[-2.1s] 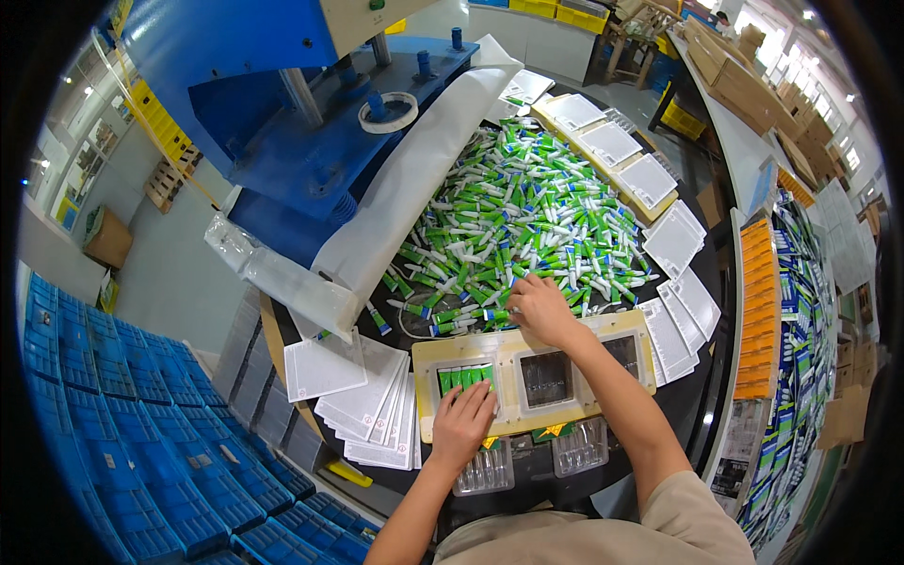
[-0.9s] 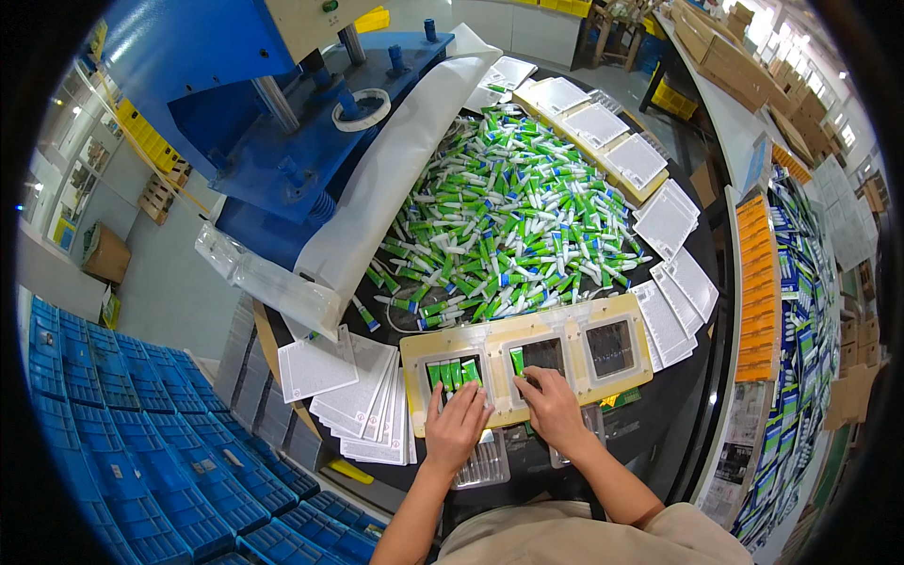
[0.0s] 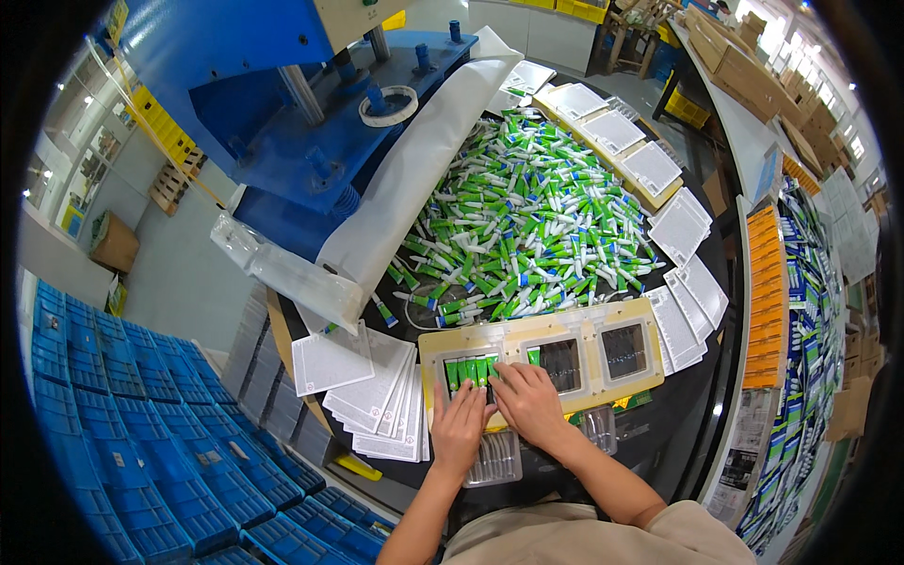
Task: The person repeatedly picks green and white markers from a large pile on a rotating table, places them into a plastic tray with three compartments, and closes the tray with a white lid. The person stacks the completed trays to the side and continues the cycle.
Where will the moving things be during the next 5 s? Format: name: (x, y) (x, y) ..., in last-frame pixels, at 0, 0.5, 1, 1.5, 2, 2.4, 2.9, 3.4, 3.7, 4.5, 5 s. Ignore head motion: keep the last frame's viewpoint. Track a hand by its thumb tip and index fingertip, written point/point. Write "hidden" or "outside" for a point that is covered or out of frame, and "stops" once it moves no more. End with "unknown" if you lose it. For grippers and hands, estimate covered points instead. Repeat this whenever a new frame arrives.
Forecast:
green and white tube: hidden hidden hidden hidden hidden (534, 276) (542, 366) stops
green and white tube: hidden hidden hidden hidden hidden hidden (506, 256) (552, 366) stops
green and white tube: hidden hidden hidden hidden hidden hidden hidden (523, 285) (580, 343) (563, 363) (563, 363)
left hand: (492, 408)/(481, 392) (485, 399)/(481, 391) (488, 400)/(481, 389) (491, 402)/(486, 388) (493, 410)/(487, 381) (496, 361)/(489, 337) (513, 289)/(503, 284) (552, 397)/(564, 377) (539, 398)/(547, 376) (543, 419)/(546, 374) (553, 419)/(558, 374)
right hand: (498, 398)/(495, 378) (490, 390)/(495, 362) (501, 397)/(504, 371) (493, 392)/(493, 372) (508, 379)/(510, 363) (546, 291)/(549, 284) (558, 403)/(547, 381) (535, 315)/(536, 304) (586, 349)/(587, 334) (584, 342)/(578, 327) (567, 299)/(568, 296)

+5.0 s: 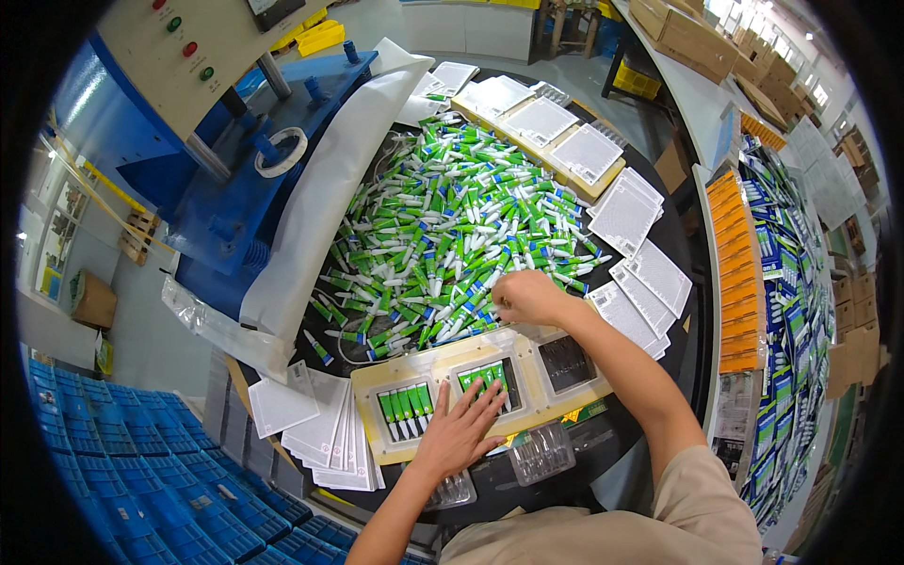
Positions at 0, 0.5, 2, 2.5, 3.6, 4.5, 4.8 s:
green and white tube: (496, 299) (516, 381) stops
green and white tube: hidden hidden (523, 267) (553, 371) (545, 362) stops
green and white tube: hidden hidden hidden (471, 284) (558, 391) (550, 356) (554, 357)
left hand: (504, 437)/(502, 392) (505, 435)/(501, 392) (515, 431)/(507, 381) (477, 304)/(468, 300) (547, 400)/(555, 384) (570, 400)/(558, 368) (569, 400)/(559, 367)
right hand: (504, 311)/(505, 307) (525, 408)/(523, 395) (503, 298)/(521, 282) (551, 383)/(555, 370) (559, 354)/(562, 346) (572, 371)/(577, 357) (583, 379)/(579, 361)

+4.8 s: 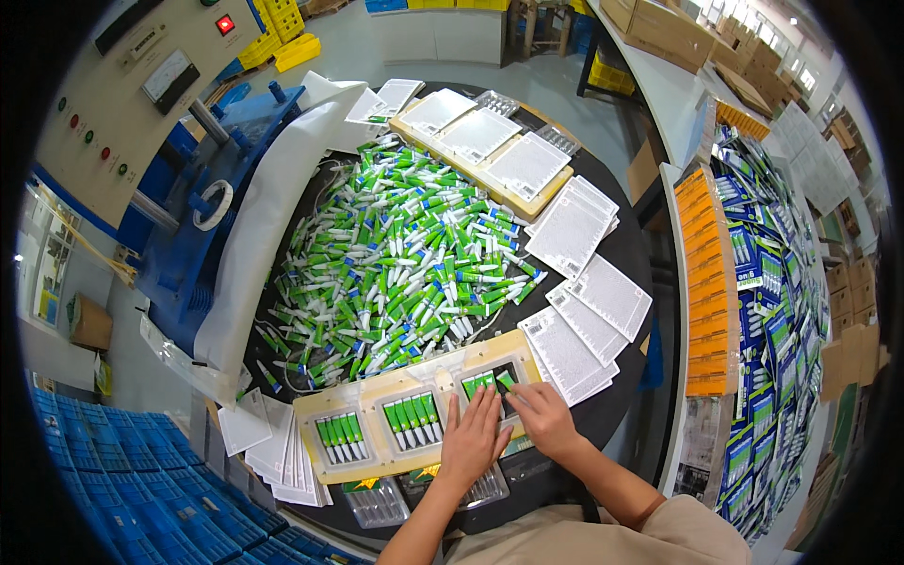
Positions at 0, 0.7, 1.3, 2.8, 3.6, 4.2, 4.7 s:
white printed backing card: (568, 356) (568, 356) (568, 356) (568, 356) (568, 356) (420, 437) (425, 427)
white printed backing card: hidden hidden hidden (575, 331) (490, 406) (497, 402) (497, 402)
white printed backing card: (246, 422) (246, 422) (246, 422) (250, 420) (259, 435) (359, 446) (354, 446)
left hand: (508, 428)/(495, 395) (520, 434)/(507, 396) (521, 433)/(511, 393) (281, 416)/(264, 405) (258, 465)/(246, 440) (421, 456)/(383, 432) (389, 485)/(360, 433)
right hand: (519, 409)/(513, 392) (512, 353)/(502, 337) (593, 349)/(581, 322) (542, 383)/(536, 344) (510, 445)/(498, 425) (446, 457)/(436, 423) (399, 452)/(406, 400)

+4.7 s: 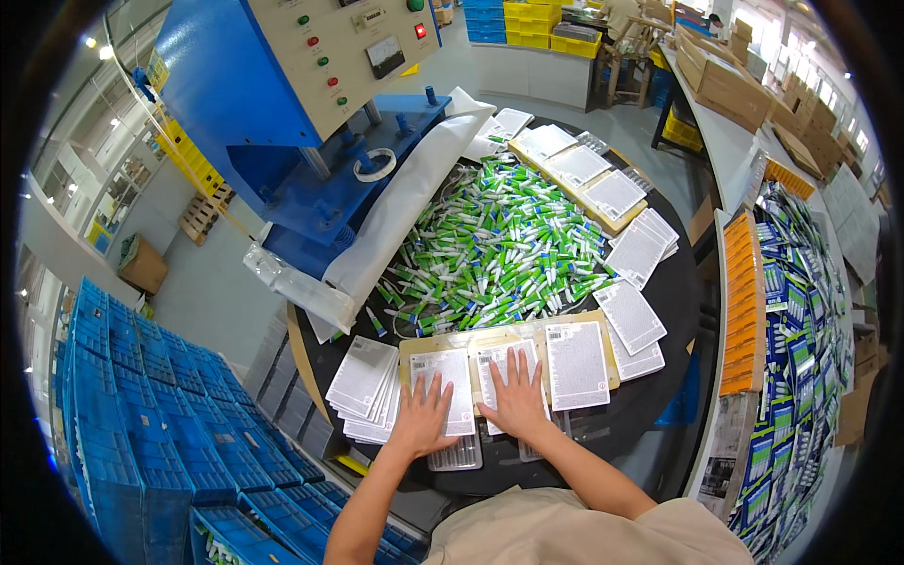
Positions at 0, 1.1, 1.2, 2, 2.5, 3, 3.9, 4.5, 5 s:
white printed backing card: (510, 384) (513, 375) (513, 374) (511, 380) (508, 379) (502, 376) (383, 369) hidden hidden
white printed backing card: (576, 364) (576, 364) (576, 364) (576, 364) (579, 362) (592, 358) (434, 398) hidden hidden
sealed blister pack with white back: (579, 165) (579, 165) (579, 165) (579, 165) (579, 165) (579, 165) (579, 165) (575, 356) (569, 347)
left hand: (459, 439)/(447, 385) (469, 428)/(462, 389) (472, 430)/(464, 392) (471, 405)/(455, 368) (489, 401)/(476, 364) (523, 402)/(515, 363) (435, 517)/(433, 499) (338, 452)/(362, 436) (331, 402)/(326, 396)
right hand: (479, 408)/(496, 361) (510, 426)/(508, 395) (500, 410)/(502, 377) (481, 390)/(489, 356) (536, 366)/(547, 334) (539, 359)/(546, 329) (610, 464)/(602, 472) (589, 418)/(578, 385) (568, 398)/(572, 374)

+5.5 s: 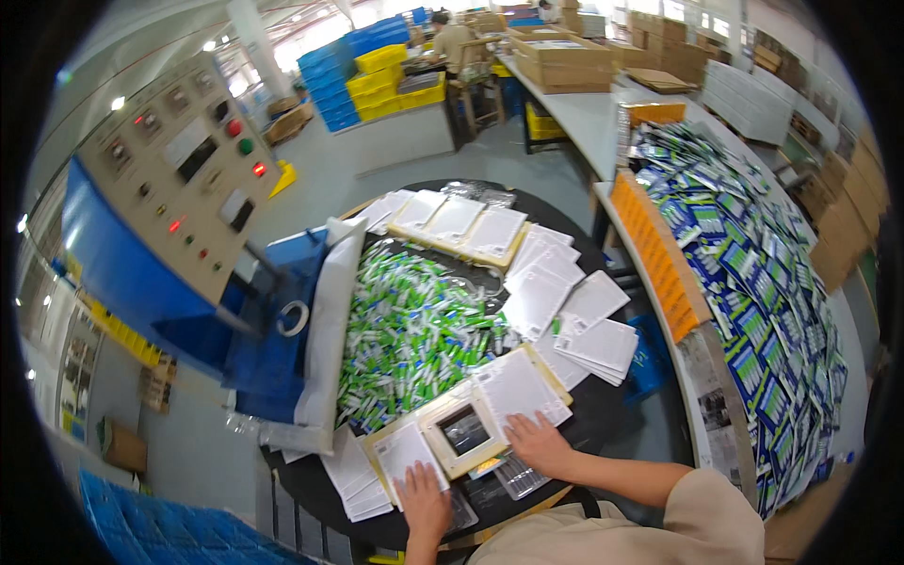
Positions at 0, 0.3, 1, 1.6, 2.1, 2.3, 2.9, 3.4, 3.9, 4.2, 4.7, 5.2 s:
sealed blister pack with white back: (520, 395) (487, 384) (729, 284) hidden hidden hidden hidden hidden hidden hidden hidden hidden
sealed blister pack with white back: (410, 460) (362, 437) hidden hidden hidden hidden hidden hidden hidden hidden hidden hidden
sealed blister pack with white back: (511, 379) (569, 368) (722, 283) hidden hidden hidden hidden hidden hidden hidden hidden hidden
clear plastic blister tray: hidden hidden (443, 505) (446, 503) (442, 513) (399, 461) stops
clear plastic blister tray: hidden hidden (524, 472) (521, 467) (518, 472) (460, 430) stops
clear plastic blister tray: hidden hidden hidden hidden hidden (524, 475) (526, 470) (526, 470) (514, 393) stops
green and white tube: hidden hidden hidden hidden hidden hidden hidden hidden hidden hidden (396, 402) (360, 451)
left hand: (444, 492)/(424, 466) (376, 457)/(372, 451) (482, 530)/(464, 518) (462, 523)/(462, 522) (446, 527)/(443, 522) (415, 488)/(412, 484) (431, 476)/(428, 472) (535, 496)/(504, 468) (538, 494)/(495, 470) (463, 472)/(438, 459) (403, 403)/(395, 405) (356, 451)/(358, 444)
right hand: (521, 447)/(510, 425) (502, 425)/(499, 408) (716, 306)/(717, 306) (534, 490)/(532, 484) (531, 484)/(530, 480) (487, 448)/(479, 445) (539, 499)/(537, 485) (538, 491)/(535, 487) (543, 403)/(536, 398) (541, 417)/(532, 413) (543, 414)/(532, 409) (485, 397)/(486, 392)

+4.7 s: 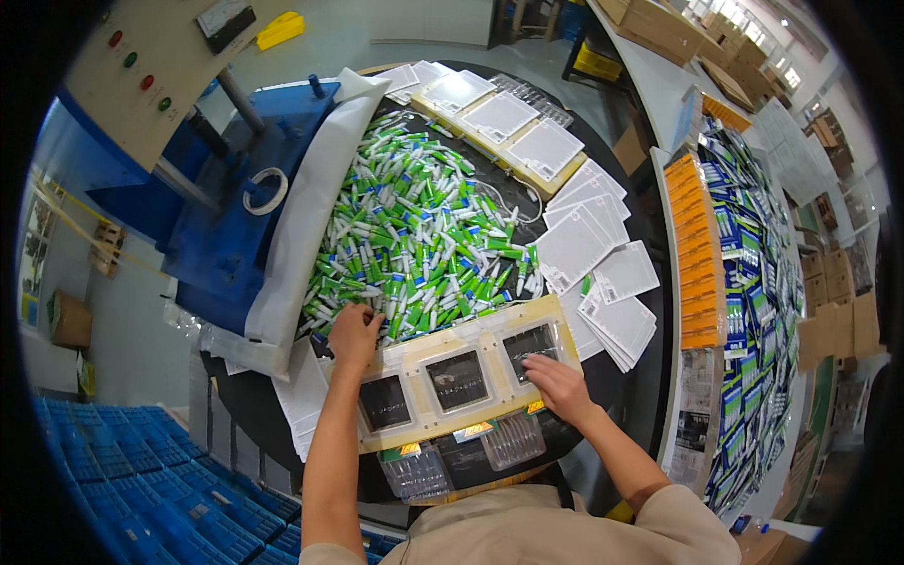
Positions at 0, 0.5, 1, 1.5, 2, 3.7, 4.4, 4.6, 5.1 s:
green and white tube: (373, 316) (323, 383) (348, 403) (366, 397) stops
green and white tube: hidden hidden (437, 289) (411, 345) (380, 395) stops
left hand: (381, 319)/(370, 318) (318, 379)/(321, 369) (357, 416)/(354, 403) (393, 428)/(380, 410) (382, 422)/(371, 404) (409, 421)/(402, 409) (402, 418)/(394, 394) (397, 416)/(390, 394) (370, 326)/(379, 319)
right hand: (545, 379)/(537, 372) (493, 347)/(496, 341) (429, 292)/(447, 299) (411, 353)/(405, 340) (402, 356)/(403, 347) (422, 421)/(418, 406) (406, 409)/(407, 392) (407, 381)/(409, 370) (433, 307)/(427, 302)

